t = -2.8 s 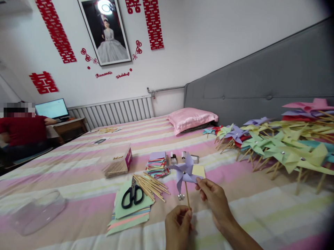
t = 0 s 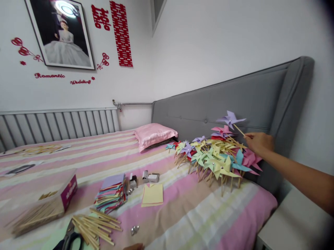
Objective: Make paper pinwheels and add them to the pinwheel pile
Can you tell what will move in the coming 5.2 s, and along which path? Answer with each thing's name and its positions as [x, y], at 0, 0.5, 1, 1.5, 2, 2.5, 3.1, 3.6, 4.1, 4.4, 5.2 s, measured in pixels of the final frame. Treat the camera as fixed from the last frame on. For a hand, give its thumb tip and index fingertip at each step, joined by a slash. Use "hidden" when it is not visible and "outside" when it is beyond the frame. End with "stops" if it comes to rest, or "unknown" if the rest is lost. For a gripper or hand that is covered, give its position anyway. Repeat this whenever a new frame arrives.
purple paper pinwheel: [231, 120] [224, 129] [223, 132] stops
yellow slit paper square: [153, 194] [153, 194] [153, 194] [150, 201] [152, 196] [145, 221] [149, 220] stops
small stack of pink and yellow paper squares: [153, 196] [153, 196] [153, 196] [148, 203] [148, 199] [133, 229] [136, 228] [127, 231] stops
right hand: [245, 137]/[246, 136] [241, 136]/[246, 134] [195, 142]/[199, 132] [159, 208]/[157, 197] [162, 205]/[156, 200] [152, 227]/[150, 226] [159, 236]/[154, 218] [161, 234]/[156, 235] [161, 231]/[154, 228] [161, 231]/[154, 229] [164, 223]/[156, 218]

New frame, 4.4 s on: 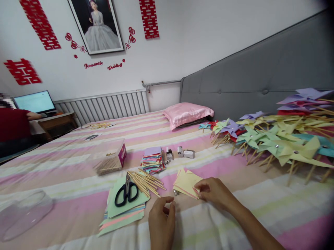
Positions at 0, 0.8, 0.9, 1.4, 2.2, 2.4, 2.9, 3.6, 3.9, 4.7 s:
yellow slit paper square: [189, 183] [188, 183] [188, 183] [188, 184] [187, 183] [185, 174] [188, 176] [185, 198] [165, 191] [170, 190]
left hand: [173, 202]/[173, 201] [174, 202]/[174, 201] [174, 202]/[174, 201] [174, 202]/[174, 201] [173, 202]/[174, 201] [173, 202]/[174, 201] [180, 199]/[172, 189] [191, 214]/[175, 184] [169, 192]/[170, 190] [168, 192]/[168, 184]
right hand: [202, 194]/[194, 191] [204, 188]/[195, 183] [203, 186]/[196, 180] [193, 177]/[189, 175] [191, 180]/[187, 171] [194, 175]/[189, 164] [189, 187]/[184, 175] [181, 202]/[174, 191] [180, 195]/[180, 191] [182, 188]/[181, 192]

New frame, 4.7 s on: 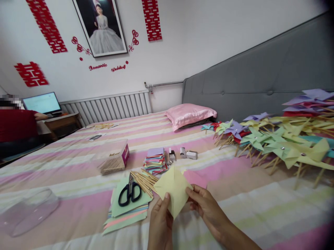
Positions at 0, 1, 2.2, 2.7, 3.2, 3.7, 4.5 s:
yellow slit paper square: [173, 190] [181, 186] [170, 202] [173, 206] [178, 208] [180, 209] [180, 209]
left hand: [171, 192]/[171, 184] [175, 195]/[176, 198] [168, 195]/[169, 190] [170, 196]/[173, 194] [173, 198]/[181, 200] [176, 200]/[185, 205] [182, 206]/[182, 202]
right hand: [186, 188]/[185, 192] [189, 184]/[189, 183] [189, 203]/[181, 203] [189, 214]/[183, 218] [183, 213]/[184, 216] [183, 210]/[188, 210] [184, 208]/[189, 206]

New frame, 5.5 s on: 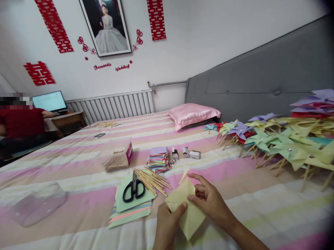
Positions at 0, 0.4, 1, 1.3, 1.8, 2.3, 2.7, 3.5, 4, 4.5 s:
yellow slit paper square: [187, 207] [187, 209] [173, 199] [169, 197] [174, 198] [175, 197] [177, 197] [180, 198] [183, 203] [189, 219]
left hand: [187, 202]/[187, 196] [188, 203]/[187, 198] [173, 195]/[172, 192] [169, 193]/[167, 187] [175, 193]/[173, 186] [177, 194]/[177, 194] [180, 195]/[179, 195] [182, 195]/[181, 192] [183, 198]/[183, 197] [191, 213]/[192, 213]
right hand: [189, 195]/[188, 176] [192, 187]/[191, 176] [194, 187]/[192, 184] [187, 208]/[178, 202] [182, 210]/[180, 208] [183, 203]/[184, 208] [184, 198]/[185, 204] [185, 196]/[190, 186] [188, 198]/[188, 184] [192, 216]/[186, 196]

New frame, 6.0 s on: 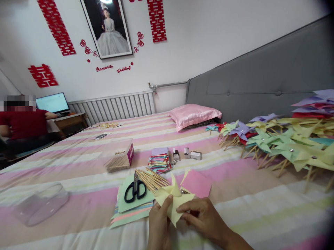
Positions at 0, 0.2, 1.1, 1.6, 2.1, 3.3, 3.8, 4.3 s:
yellow slit paper square: [175, 199] [175, 197] [181, 195] [183, 195] [182, 197] [189, 207] [189, 211] [172, 198]
left hand: [174, 195]/[174, 191] [175, 194]/[175, 192] [182, 195]/[180, 195] [185, 196]/[184, 198] [181, 195]/[180, 195] [185, 202]/[185, 206] [192, 209]/[188, 213] [173, 197]/[171, 199]
right hand: [181, 216]/[177, 214] [180, 210]/[178, 211] [185, 197]/[189, 205] [186, 195]/[191, 206] [185, 198]/[190, 198] [188, 202]/[193, 207] [186, 207]/[186, 208] [193, 193]/[192, 189]

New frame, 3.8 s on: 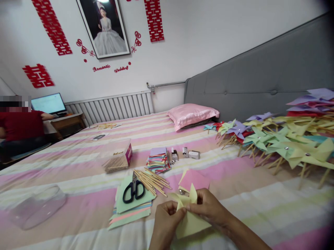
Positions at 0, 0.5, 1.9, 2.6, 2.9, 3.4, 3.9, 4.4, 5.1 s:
yellow slit paper square: [187, 210] [170, 198] [177, 194] [179, 194] [179, 193] [181, 198] [185, 201] [164, 193] [162, 193]
left hand: [189, 208]/[186, 212] [170, 196]/[169, 199] [177, 195]/[178, 203] [182, 198]/[182, 202] [180, 196]/[181, 202] [181, 199]/[182, 205] [186, 201]/[184, 207] [164, 194]/[164, 195] [161, 194]/[162, 195]
right hand: [184, 206]/[184, 208] [191, 192]/[189, 188] [180, 200]/[182, 206] [181, 202]/[185, 208] [181, 201]/[182, 207] [183, 198]/[186, 186] [184, 199]/[184, 189] [190, 189]/[189, 189] [191, 196]/[185, 190]

